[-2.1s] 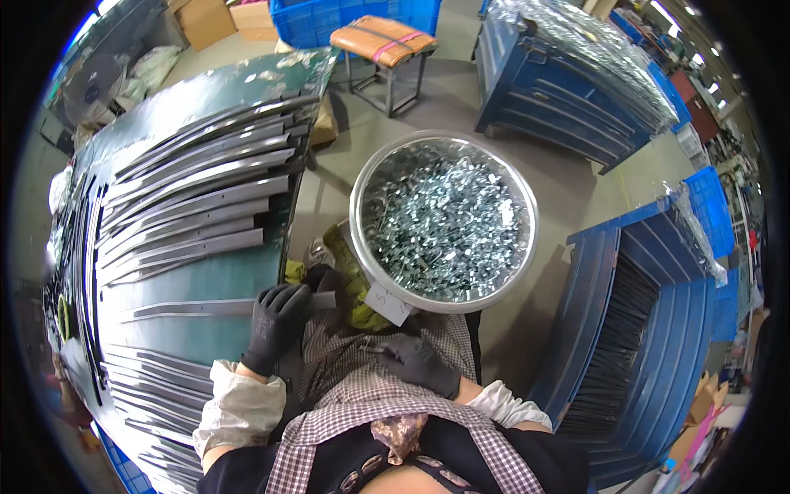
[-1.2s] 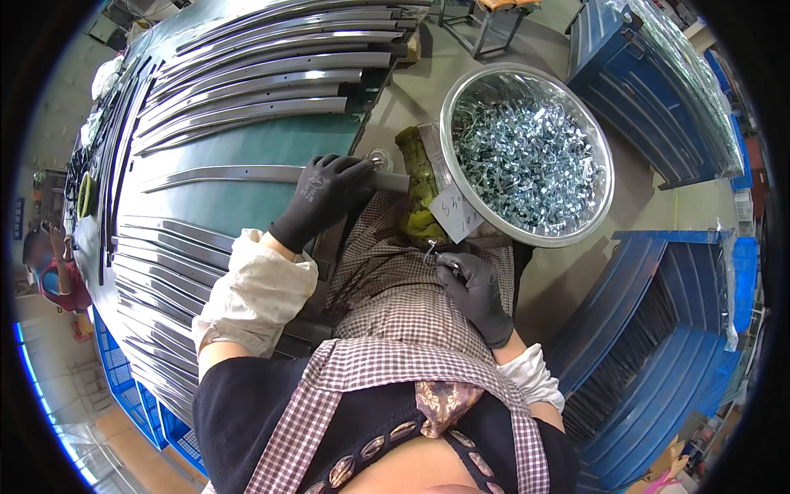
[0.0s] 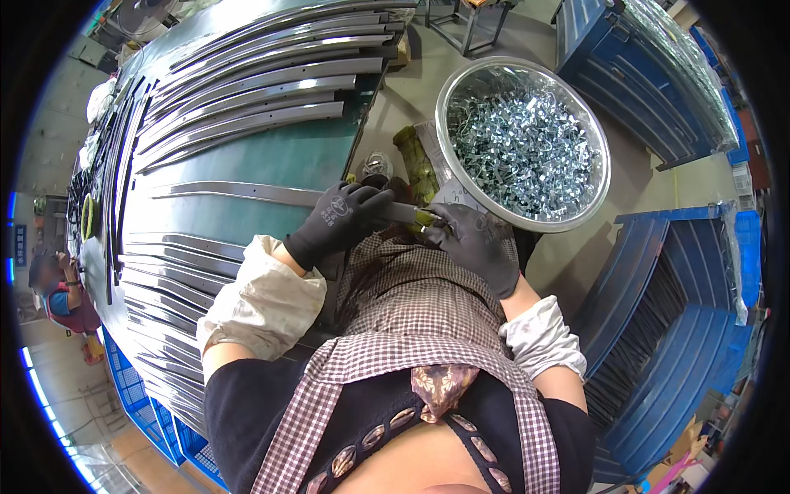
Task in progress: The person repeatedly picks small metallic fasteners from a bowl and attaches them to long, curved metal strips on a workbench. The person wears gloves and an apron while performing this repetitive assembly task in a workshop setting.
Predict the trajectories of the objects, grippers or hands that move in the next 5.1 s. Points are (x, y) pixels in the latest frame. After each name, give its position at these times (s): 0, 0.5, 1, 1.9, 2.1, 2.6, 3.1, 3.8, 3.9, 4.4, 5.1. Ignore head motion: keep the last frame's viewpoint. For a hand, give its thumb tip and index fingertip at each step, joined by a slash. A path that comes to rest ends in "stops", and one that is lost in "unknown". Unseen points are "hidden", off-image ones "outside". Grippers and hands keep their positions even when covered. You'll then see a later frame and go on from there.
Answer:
long curved metal strip: (281, 195) (279, 197) (277, 199) (231, 293) hidden hidden hidden hidden hidden hidden hidden
long curved metal strip: (235, 123) (235, 123) (235, 123) (235, 123) (235, 123) (248, 157) (272, 189) (278, 190) stops
small thin metal hand tool: (430, 215) (428, 207) (425, 224) hidden hidden hidden (533, 145) (433, 237) (433, 235) (421, 221) (435, 227)
small silver clip fastener: hidden hidden hidden hidden hidden hidden (513, 162) (417, 252) (417, 252) (421, 213) hidden
left hand: (380, 225)/(389, 193) (383, 223)/(391, 194) (380, 223)/(391, 200) (314, 314)/(332, 283) (294, 173)/(293, 144) (321, 163)/(324, 148) (375, 219)/(378, 196) (390, 263)/(415, 244) (390, 261)/(415, 241) (379, 227)/(390, 195) (379, 224)/(388, 193)
right hand: (428, 231)/(431, 209) (439, 222)/(442, 217) (434, 233)/(436, 227) (487, 173)/(492, 159) (485, 173)/(487, 164) (491, 177)/(494, 171) (514, 166)/(519, 175) (419, 271)/(414, 246) (420, 267)/(417, 248) (424, 223)/(424, 202) (439, 232)/(444, 227)

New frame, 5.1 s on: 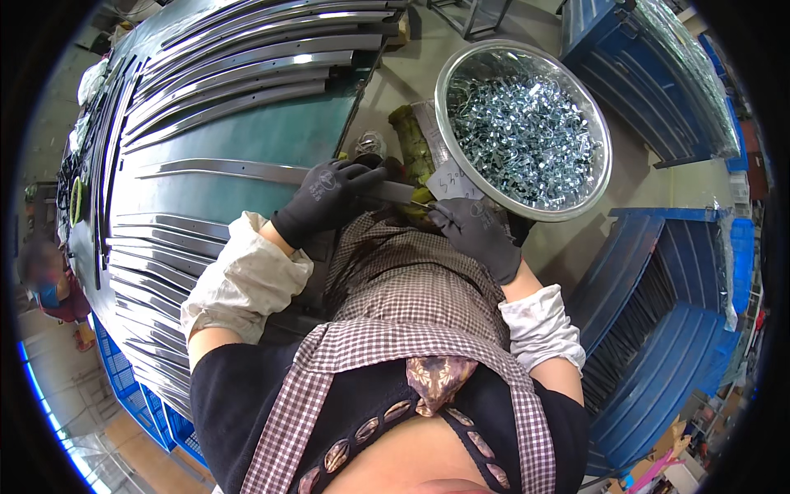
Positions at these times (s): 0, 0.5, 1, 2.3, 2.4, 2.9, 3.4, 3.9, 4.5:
long curved metal strip: (269, 173) (270, 171) (223, 270) hidden hidden hidden hidden hidden hidden
long curved metal strip: (222, 109) (222, 109) (222, 109) (250, 159) (255, 164) (265, 164) stops
small thin metal hand tool: (430, 210) (438, 214) hidden (482, 185) (466, 198) (413, 231) (435, 188) (412, 186) (425, 201)
small silver clip fastener: hidden hidden hidden (465, 176) (449, 185) (395, 222) (421, 188) hidden hidden
left hand: (372, 204)/(382, 173) (371, 211)/(384, 182) (301, 282)/(322, 252) (349, 164)/(344, 144) (359, 172)/(353, 154) (385, 237)/(389, 220) (368, 182)/(378, 146) (367, 205)/(377, 178) (366, 201)/(374, 172)
right hand: (434, 215)/(439, 210) (450, 214)/(454, 209) (476, 157)/(488, 154) (473, 193)/(464, 183) (456, 204)/(448, 191) (400, 244)/(399, 224) (423, 207)/(428, 183) (416, 203)/(417, 200) (434, 214)/(434, 205)

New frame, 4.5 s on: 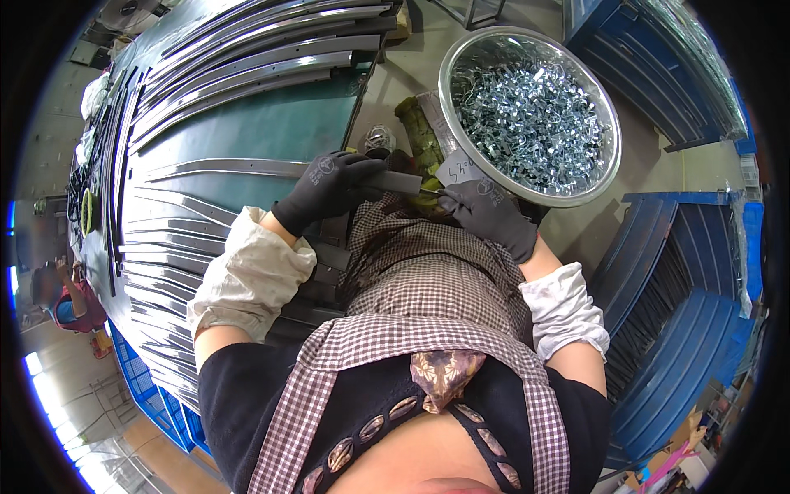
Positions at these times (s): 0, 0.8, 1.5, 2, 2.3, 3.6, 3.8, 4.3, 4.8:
long curved metal strip: (274, 168) (267, 169) (242, 242) hidden hidden hidden hidden hidden hidden
long curved metal strip: (228, 95) (228, 95) (228, 95) (214, 112) (233, 115) (269, 149) (269, 149) (264, 148) (266, 158)
small thin metal hand tool: (434, 193) hidden hidden hidden hidden (426, 194) (429, 183) (434, 160) (421, 162)
small silver clip fastener: hidden hidden hidden hidden hidden (411, 191) (412, 195) (418, 159) hidden
left hand: (375, 195)/(382, 166) (373, 190)/(378, 164) (237, 218)/(229, 227) (270, 104)/(258, 86) (290, 117)/(288, 99) (405, 212)/(407, 193) (397, 207)/(405, 185) (372, 164)/(376, 135) (374, 185)/(381, 157)
right hand: (444, 205)/(444, 196) (474, 199)/(477, 197) (524, 135)/(532, 119) (537, 132)/(541, 128) (545, 130)/(553, 128) (415, 213)/(406, 195) (414, 200)/(416, 173) (425, 178)/(431, 153) (416, 175)/(418, 168)

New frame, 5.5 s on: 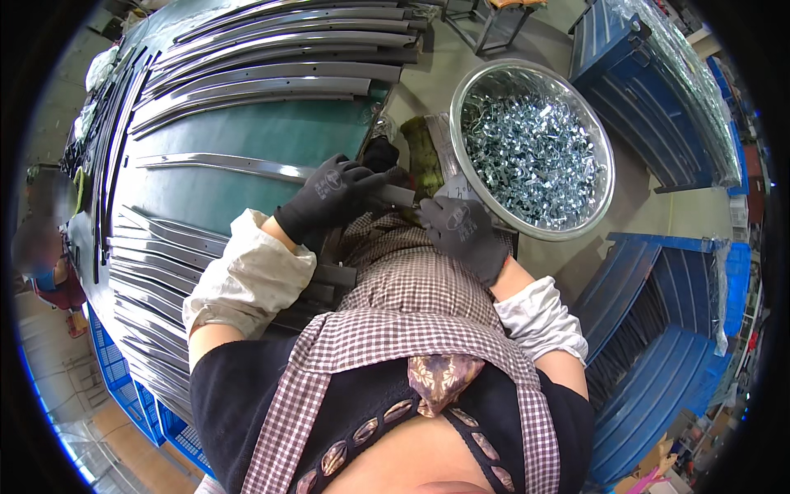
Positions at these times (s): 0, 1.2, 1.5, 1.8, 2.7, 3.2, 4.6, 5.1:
long curved metal strip: (247, 88) (253, 103) (262, 158) (265, 159) (265, 159) (268, 170) stops
small thin metal hand tool: (418, 207) (527, 158) (551, 148) (527, 158) (423, 206) (421, 192) (419, 204) (444, 202)
left hand: (375, 209)/(388, 179) (316, 121)/(319, 99) (342, 179)/(343, 153) (392, 220)/(401, 188) (380, 230)/(402, 209) (367, 203)/(377, 177) (370, 207)/(380, 180) (374, 204)/(386, 178)
right hand: (423, 217)/(429, 211) (534, 166)/(540, 168) (543, 154)/(538, 154) (472, 201)/(466, 165) (419, 246)/(410, 213) (414, 206)/(411, 183) (425, 211)/(431, 204) (456, 206)/(463, 202)

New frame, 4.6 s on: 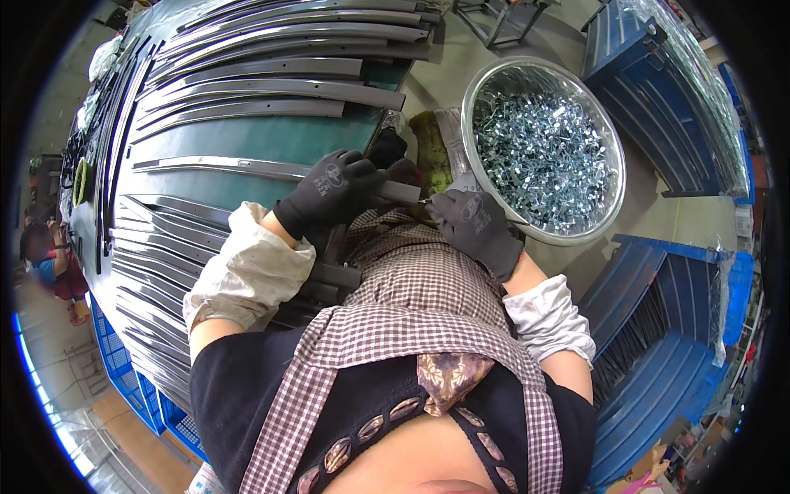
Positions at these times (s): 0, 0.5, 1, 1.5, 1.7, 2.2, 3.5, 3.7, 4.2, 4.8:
long curved metal strip: (272, 168) (274, 170) (237, 254) hidden hidden hidden hidden hidden hidden hidden
long curved metal strip: (235, 110) (235, 110) (235, 110) (237, 116) (262, 145) (279, 156) stops
small thin metal hand tool: (426, 203) (452, 201) (505, 177) (552, 157) (520, 177) (447, 228) (446, 195) (442, 201) (428, 195) (430, 207)
small silver clip fastener: hidden hidden hidden hidden hidden (430, 230) (428, 191) (427, 193) hidden hidden
left hand: (376, 205)/(387, 177) (380, 202)/(393, 176) (322, 285)/(342, 254) (303, 134)/(303, 110) (337, 176)/(343, 151) (412, 256)/(423, 237) (384, 198)/(400, 166) (383, 201)/(399, 168) (387, 210)/(400, 178) (386, 205)/(403, 174)
right hand: (432, 211)/(438, 204) (463, 207)/(471, 202) (527, 171)/(534, 163) (539, 165)/(535, 156) (498, 182)/(492, 166) (423, 242)/(414, 230) (434, 210)/(440, 181) (435, 211)/(441, 182) (422, 206)/(421, 190) (437, 216)/(443, 211)

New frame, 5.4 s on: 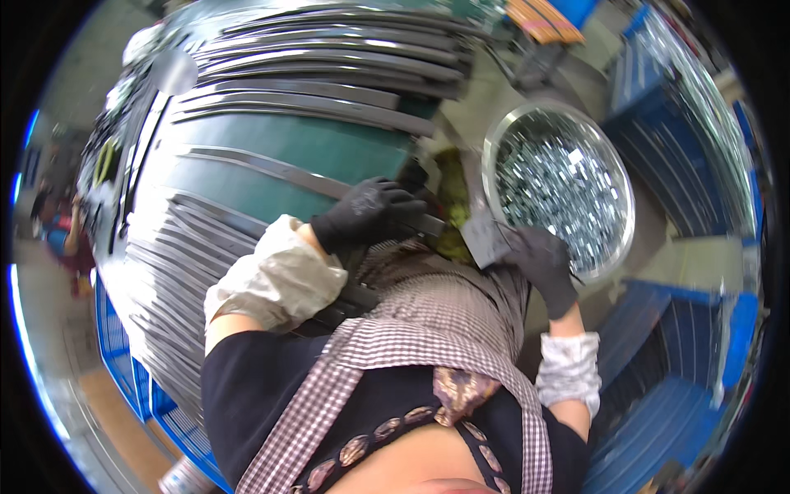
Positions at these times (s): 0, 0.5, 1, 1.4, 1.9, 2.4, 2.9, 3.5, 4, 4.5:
long curved metal strip: (309, 180) (263, 208) hidden hidden hidden hidden hidden hidden hidden hidden
long curved metal strip: (302, 105) (302, 105) (311, 106) (327, 152) (327, 162) (331, 166) (331, 166) (331, 170) (325, 168) (324, 167)
small thin metal hand tool: hidden hidden hidden hidden (588, 204) (529, 225) (454, 251) (457, 227) (469, 229) (463, 234)
small silver clip fastener: hidden hidden hidden hidden (574, 205) (482, 231) (441, 262) (451, 234) hidden hidden
left hand: (402, 231)/(420, 207) (318, 203)/(318, 186) (360, 130)/(360, 105) (373, 183)/(384, 162) (365, 188)/(376, 167) (425, 249)/(444, 224) (417, 276)/(433, 266) (411, 224)/(427, 199) stops
right hand: (512, 240)/(519, 236) (538, 196)/(542, 185) (567, 173)/(567, 170) (569, 187)/(568, 182) (579, 201)/(575, 191) (493, 236)/(493, 206) (442, 283)/(445, 240) (454, 235)/(457, 214) (477, 237)/(477, 237) (468, 246)/(471, 244)

